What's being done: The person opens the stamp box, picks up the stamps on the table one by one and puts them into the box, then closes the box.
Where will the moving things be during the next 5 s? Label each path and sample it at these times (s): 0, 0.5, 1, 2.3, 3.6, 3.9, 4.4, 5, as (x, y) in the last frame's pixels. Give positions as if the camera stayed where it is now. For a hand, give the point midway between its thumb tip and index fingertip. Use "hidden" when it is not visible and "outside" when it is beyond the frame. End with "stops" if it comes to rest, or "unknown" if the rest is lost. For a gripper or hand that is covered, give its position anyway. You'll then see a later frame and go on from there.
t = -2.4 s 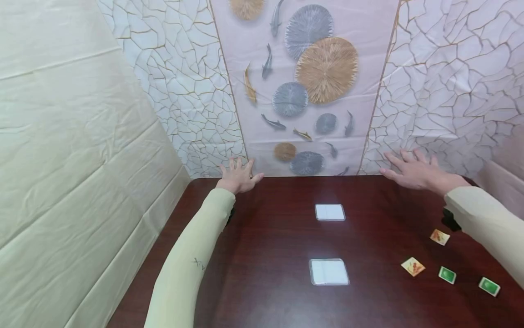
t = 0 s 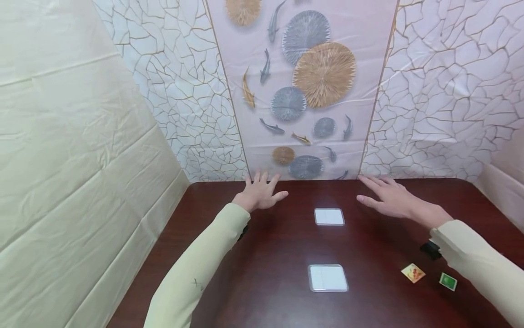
right hand: (362, 187) (356, 194) (353, 204) (337, 233) (334, 261) (333, 268) (330, 275) (329, 277)

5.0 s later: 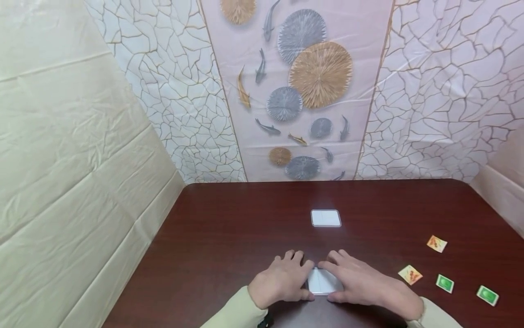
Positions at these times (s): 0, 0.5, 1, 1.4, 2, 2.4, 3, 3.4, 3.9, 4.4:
clear plastic stamp box lid: (325, 281) (325, 281) (325, 281) (325, 280) (326, 279) (328, 275) (330, 266) (329, 262) (328, 256) (327, 253)
right hand: (325, 280) (325, 281) (326, 281) (328, 281) (332, 281) (338, 278) (339, 267) (338, 264) (337, 259) (336, 257)

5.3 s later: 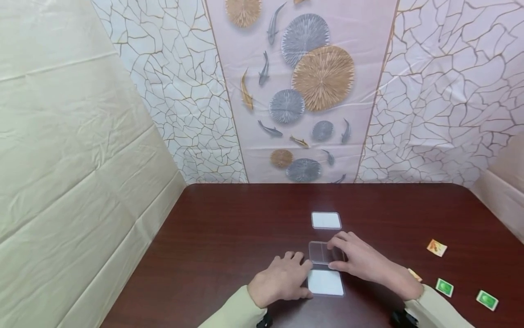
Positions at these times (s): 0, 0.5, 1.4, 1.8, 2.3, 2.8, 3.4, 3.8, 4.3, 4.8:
left hand: (315, 282) (315, 283) (316, 283) (316, 283) (317, 282) (317, 277) (319, 258) (320, 247) (320, 236) (322, 227)
right hand: (333, 257) (331, 257) (331, 258) (331, 258) (330, 258) (331, 257) (338, 247) (339, 239) (340, 229) (338, 223)

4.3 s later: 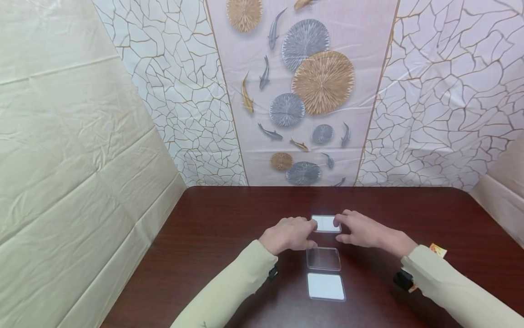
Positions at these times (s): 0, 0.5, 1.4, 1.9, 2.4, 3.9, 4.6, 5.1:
left hand: (320, 239) (321, 230) (319, 222) stops
right hand: (339, 232) (338, 226) (336, 222) (334, 221) (330, 222) (326, 224) (329, 221) (333, 219)

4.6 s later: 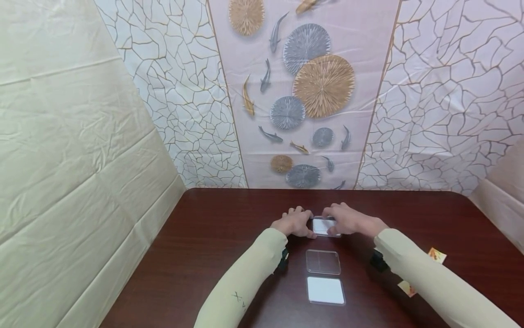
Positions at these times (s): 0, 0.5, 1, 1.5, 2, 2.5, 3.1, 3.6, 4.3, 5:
clear plastic stamp box lid: (327, 225) (329, 223) (331, 220) (331, 217) (329, 212) (328, 211) stops
right hand: (329, 224) (333, 222) (334, 220) (333, 216) (332, 212) (330, 211) (327, 210) (326, 211) (326, 211) (330, 210)

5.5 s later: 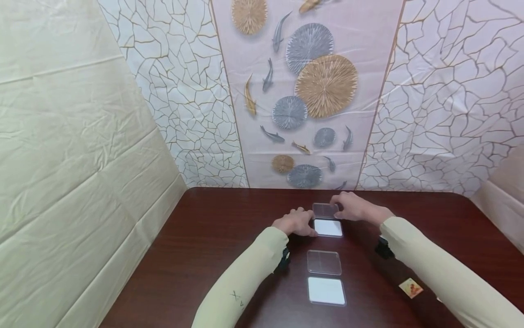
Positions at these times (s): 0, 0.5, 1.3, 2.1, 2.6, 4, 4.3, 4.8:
right hand: (337, 210) (346, 214) (360, 220) (384, 225) (395, 229) (427, 244) (434, 248) (436, 253)

